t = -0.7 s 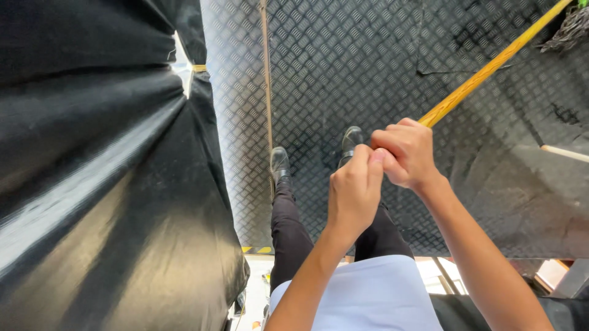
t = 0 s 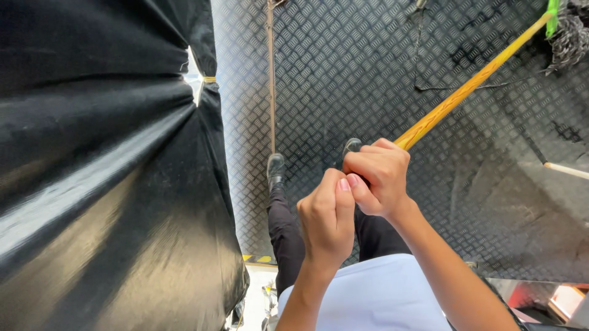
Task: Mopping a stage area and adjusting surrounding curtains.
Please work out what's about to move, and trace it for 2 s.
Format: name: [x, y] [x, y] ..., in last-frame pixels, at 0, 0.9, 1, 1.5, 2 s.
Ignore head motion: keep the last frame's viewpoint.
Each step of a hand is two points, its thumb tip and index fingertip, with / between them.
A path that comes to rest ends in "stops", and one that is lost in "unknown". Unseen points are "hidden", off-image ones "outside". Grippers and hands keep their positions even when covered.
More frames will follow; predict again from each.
yellow-handled string mop: [469, 86] [270, 144] [292, 134] [483, 69] [497, 106]
left hand: [343, 179]/[348, 192] [130, 243]/[153, 246] [149, 232]/[169, 240] [363, 153]/[362, 164] [394, 193]/[393, 198]
right hand: [348, 180]/[356, 177] [146, 242]/[165, 238] [165, 234]/[182, 229] [365, 150]/[375, 154] [409, 165]/[439, 152]

